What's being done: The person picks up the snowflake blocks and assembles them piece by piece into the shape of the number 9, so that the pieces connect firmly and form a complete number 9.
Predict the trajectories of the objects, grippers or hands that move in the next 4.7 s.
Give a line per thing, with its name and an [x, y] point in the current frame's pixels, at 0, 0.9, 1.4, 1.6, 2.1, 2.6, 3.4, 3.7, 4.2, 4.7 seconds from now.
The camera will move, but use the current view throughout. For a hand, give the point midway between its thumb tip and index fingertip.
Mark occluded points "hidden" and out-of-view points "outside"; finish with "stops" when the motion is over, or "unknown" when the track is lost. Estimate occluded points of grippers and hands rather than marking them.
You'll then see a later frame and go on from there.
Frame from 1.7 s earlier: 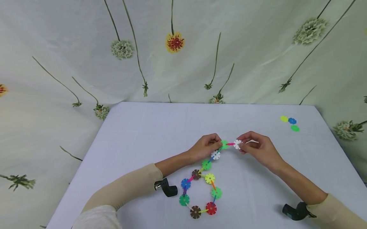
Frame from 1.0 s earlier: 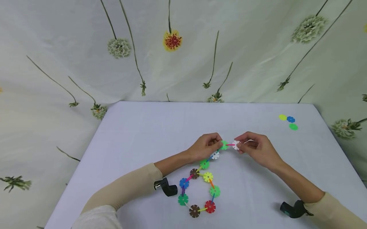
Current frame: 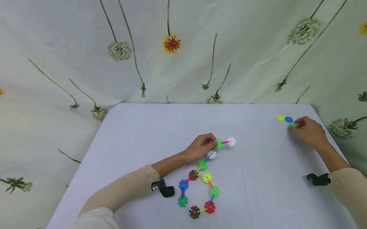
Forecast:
green snowflake block: [292, 125] [268, 130] [245, 140] [240, 142] [239, 144] [237, 145] [239, 140] stops
yellow snowflake block: [280, 118] [280, 118] [280, 118] [280, 118] [280, 118] [280, 118] [280, 118] [280, 117] [274, 117] [256, 135]
right hand: [286, 125] [259, 130] [238, 140] [235, 143] [233, 144] [231, 145] [271, 118] [276, 118] [266, 118] [249, 133]

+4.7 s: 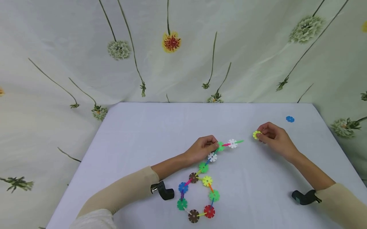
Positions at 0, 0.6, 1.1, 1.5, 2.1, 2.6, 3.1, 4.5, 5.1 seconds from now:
yellow snowflake block: [257, 135] [245, 141] stops
blue snowflake block: [290, 119] [290, 119] [290, 119] [290, 119] [290, 119] [286, 121] [286, 118] [251, 139] [249, 141]
right hand: [250, 133] [237, 140] [234, 140] [239, 138] [284, 120] [284, 120] [278, 119] [244, 139] [242, 142]

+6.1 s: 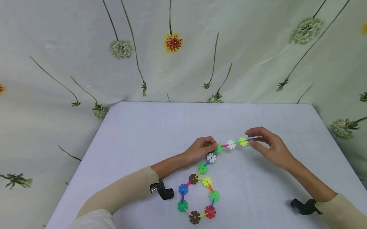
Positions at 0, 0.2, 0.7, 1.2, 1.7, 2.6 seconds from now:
multicolored snowflake block assembly: [203, 169] [202, 169] [203, 170] [208, 166] [211, 153] [211, 145]
white snowflake block: [231, 144] [232, 147] [232, 146] [241, 148] [242, 153] [244, 163]
green snowflake block: [237, 143] [237, 144] [239, 147] [248, 149] [247, 156] [247, 170]
yellow snowflake block: [243, 141] [245, 143] [248, 149] [251, 156] [254, 164] [250, 175]
blue snowflake block: [251, 139] [253, 144] [255, 151] [258, 159] [261, 167] [252, 182]
left hand: [210, 147] [211, 148] [202, 154] [190, 173] [192, 156] [189, 136]
right hand: [239, 139] [228, 140] [219, 151] [225, 150] [228, 149] [207, 143]

